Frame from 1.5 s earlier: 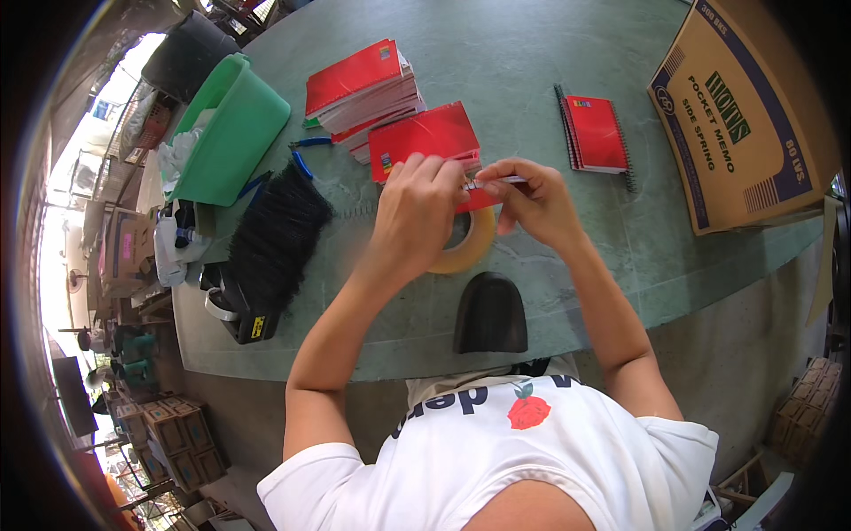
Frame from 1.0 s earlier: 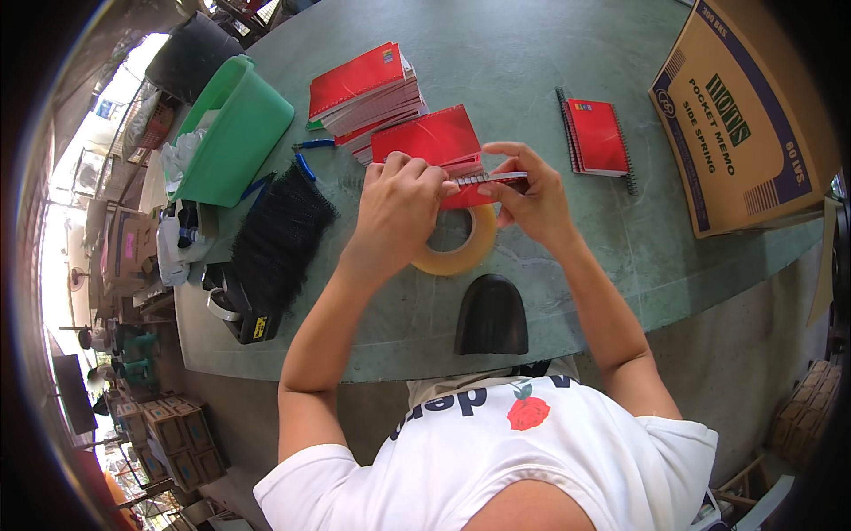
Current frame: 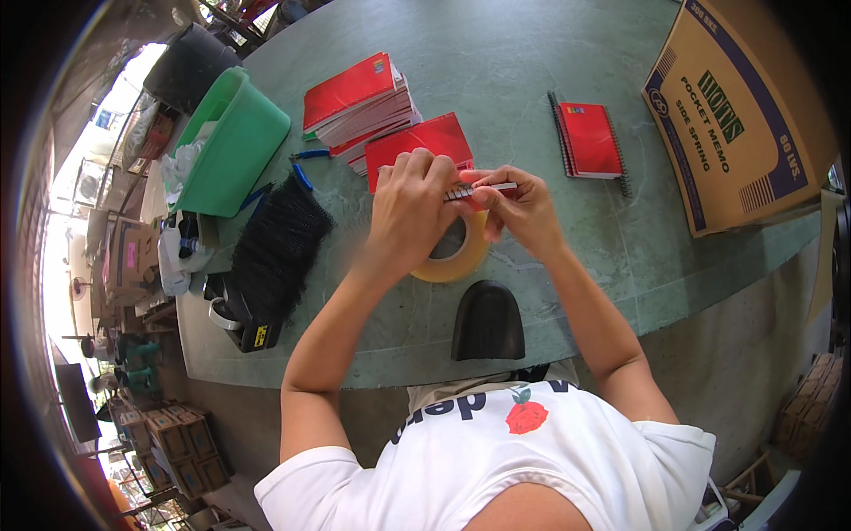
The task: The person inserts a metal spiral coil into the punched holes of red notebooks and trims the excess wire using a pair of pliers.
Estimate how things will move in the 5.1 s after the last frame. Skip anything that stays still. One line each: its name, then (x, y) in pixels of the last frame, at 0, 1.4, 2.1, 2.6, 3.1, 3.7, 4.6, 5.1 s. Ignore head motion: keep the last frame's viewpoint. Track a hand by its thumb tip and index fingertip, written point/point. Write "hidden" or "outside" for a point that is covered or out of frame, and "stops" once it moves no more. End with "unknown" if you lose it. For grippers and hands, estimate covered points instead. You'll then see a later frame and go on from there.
red pocket notebook: (469, 195) (443, 197) (591, 120) (590, 135) (578, 135) (584, 142) stops
black spiral coil: (445, 194) (438, 186) (593, 105) (563, 134) stops
black spiral coil: hidden hidden hidden hidden hidden hidden (302, 173) (364, 233)
left hand: (468, 197)/(451, 176) (497, 185)/(498, 167) (440, 202)/(430, 172) (444, 240)/(439, 217) (451, 241)/(443, 218) (418, 217)/(413, 207) (290, 190)/(291, 168) (377, 231)/(365, 216)
right hand: (476, 195)/(471, 184) (495, 186)/(491, 188) (617, 134)/(616, 119) (591, 172)/(590, 159) (551, 132)/(592, 95) (596, 522)/(627, 495) outside (415, 176)/(402, 162)

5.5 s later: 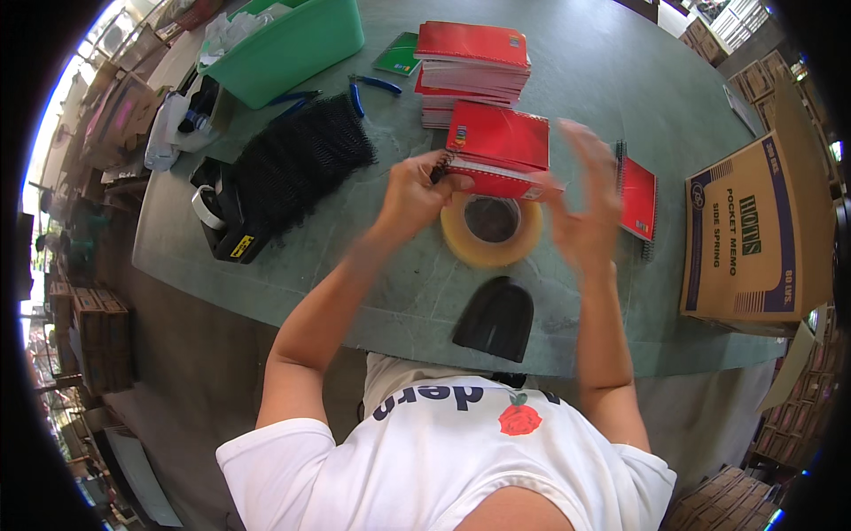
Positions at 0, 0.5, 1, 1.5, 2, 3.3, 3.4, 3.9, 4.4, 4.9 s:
black spiral coil: (439, 169) (418, 166) (415, 181) (416, 175) (430, 175) (419, 176) (423, 175) (419, 174) (421, 161) (414, 171)
blue-handled pliers: (363, 88) (363, 88) (363, 88) (363, 88) (363, 88) (357, 85) (361, 84) (430, 157) (405, 142) (426, 153)
left hand: (473, 176)/(469, 171) (429, 169)/(438, 152) (441, 166)/(437, 163) (436, 179)/(435, 156) (454, 177)/(438, 162) (397, 90)/(372, 75) (390, 92)/(369, 74) (423, 171)/(425, 136) (417, 162)/(399, 139) (426, 172)/(428, 138)
right hand: (537, 159)/(558, 132) (491, 169)/(490, 160) (491, 167)/(478, 156) (479, 176)/(473, 165) (477, 178)/(469, 161) (453, 182)/(457, 167) (454, 180)/(459, 165) (457, 180)/(458, 164) (457, 167)/(461, 152) (464, 170)/(465, 157)

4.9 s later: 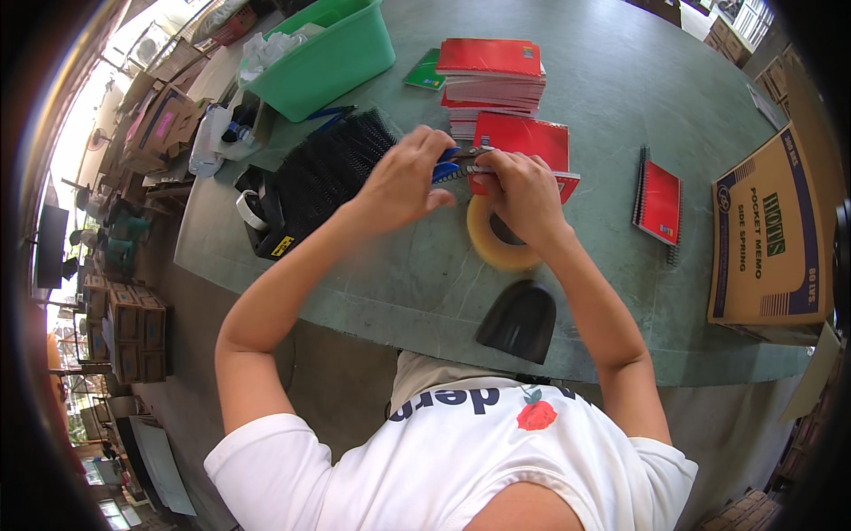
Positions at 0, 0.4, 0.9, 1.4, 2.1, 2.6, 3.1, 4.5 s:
black spiral coil: (439, 179) (428, 186) (424, 185) (437, 168) (433, 177) (410, 179) (425, 182) (427, 139)
blue-handled pliers: (448, 162) (448, 151) (447, 141) (444, 167) (452, 141) (441, 128) (436, 134) (451, 169)
left hand: (449, 179)/(449, 148) (445, 174)/(454, 157) (452, 178)/(459, 154) (437, 183)/(429, 161) (451, 170)/(462, 154) (457, 175)/(461, 146) (454, 175)/(456, 146) (436, 188)/(424, 176)
right hand: (486, 177)/(486, 165) (504, 187)/(488, 161) (499, 186)/(486, 162) (482, 171)/(485, 158) (504, 188)/(484, 162) (496, 184)/(485, 161) (499, 184)/(485, 158) (483, 165)/(488, 158)

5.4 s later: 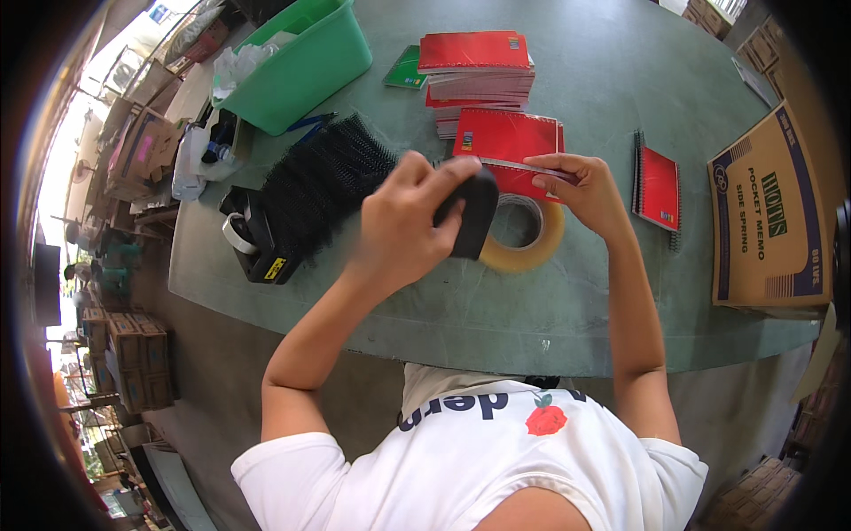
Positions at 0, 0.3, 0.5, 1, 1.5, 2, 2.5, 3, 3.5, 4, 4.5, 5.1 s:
red pocket notebook: (521, 181) (517, 183) (519, 183) (531, 184) (502, 228) (527, 183) (522, 179) (505, 180) (533, 184) (526, 181) (531, 193) (552, 178)
black spiral coil: (402, 163) (402, 164) (402, 164) (407, 165) (411, 155) (415, 146) (440, 163) (478, 173) (519, 180) (515, 171) (521, 186) (548, 168)
blue-handled pliers: (438, 224) (435, 251) stops
black rounded rubber pad: (465, 210) (463, 167) (480, 204) (497, 209) (504, 191) (513, 191) (535, 217) (533, 318) (524, 313) stops
left hand: (444, 186)/(454, 148) (451, 169)/(467, 139) (462, 172)/(481, 148) (488, 178)/(510, 148) (489, 152)/(503, 121) (507, 171)/(525, 144) (524, 166)/(540, 141) (558, 277)/(570, 254) (552, 196)/(546, 173) (579, 198)/(577, 178) (580, 203)/(581, 192) (525, 195)/(527, 173)
right hand: (535, 174)/(527, 159) (542, 184)/(527, 167) (541, 178)/(526, 164) (543, 180)/(534, 158) (537, 213)/(524, 201) (552, 191)/(544, 172) (550, 194)/(542, 174) (552, 187)/(545, 166) (559, 197)/(560, 171) (565, 197)/(564, 188) (565, 201)/(569, 189) (604, 195)/(607, 192)

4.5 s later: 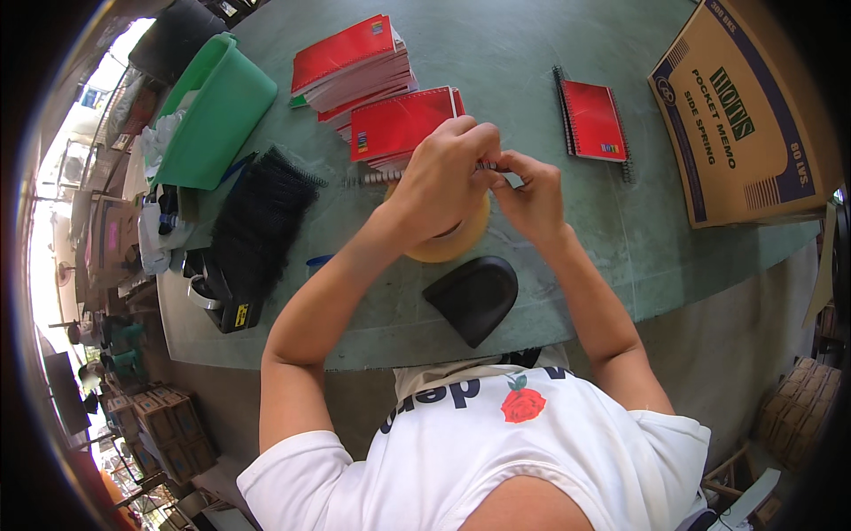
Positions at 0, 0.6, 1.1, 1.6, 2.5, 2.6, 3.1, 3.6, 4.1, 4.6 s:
red pocket notebook: (445, 175) (463, 153) (545, 173) (601, 99) (591, 119) stops
red pocket notebook: (404, 122) (404, 122) (404, 122) (404, 122) (404, 122) (404, 122) (413, 138) (452, 154) (462, 167) (454, 147)
black spiral coil: (432, 173) (454, 145) (541, 196) (636, 102) (618, 132) stops
left hand: (492, 172)/(489, 159) (434, 181)/(429, 159) (515, 208)/(522, 168) (479, 208)/(484, 178) (474, 224)/(429, 174) (445, 204)/(415, 165) (381, 172)/(388, 144) (430, 176)/(422, 149) (431, 191)/(434, 169) (329, 185)/(337, 167)
right hand: (482, 173)/(484, 158) (524, 152)/(529, 147) (567, 141)/(560, 130) (610, 117)/(616, 89) (687, 401)/(695, 408) outside (416, 161)/(394, 114) (485, 144)/(490, 111) (433, 174)/(422, 160) (427, 150)/(425, 141)

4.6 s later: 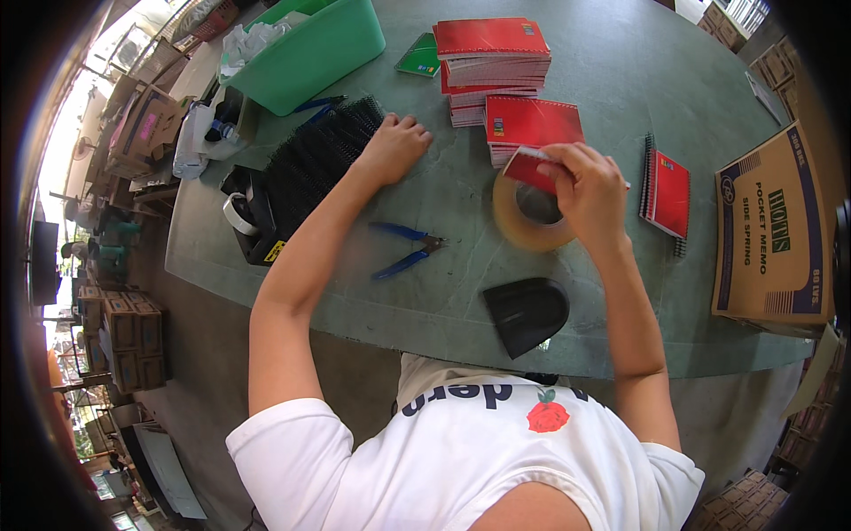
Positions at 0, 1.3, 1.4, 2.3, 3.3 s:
black spiral coil: hidden (467, 177) (467, 178) (451, 148) (478, 129)
black rounded rubber pad: (528, 315) (528, 315) (528, 315) (534, 317) (524, 273)
left hand: (413, 158)/(427, 144) (488, 169)/(481, 164) (488, 169)/(482, 167) (531, 293)/(540, 265) (517, 249)/(528, 224)
right hand: (545, 167)/(546, 158) (534, 166)/(524, 150) (535, 167)/(524, 152) (505, 161)/(510, 147) (558, 176)/(559, 157)

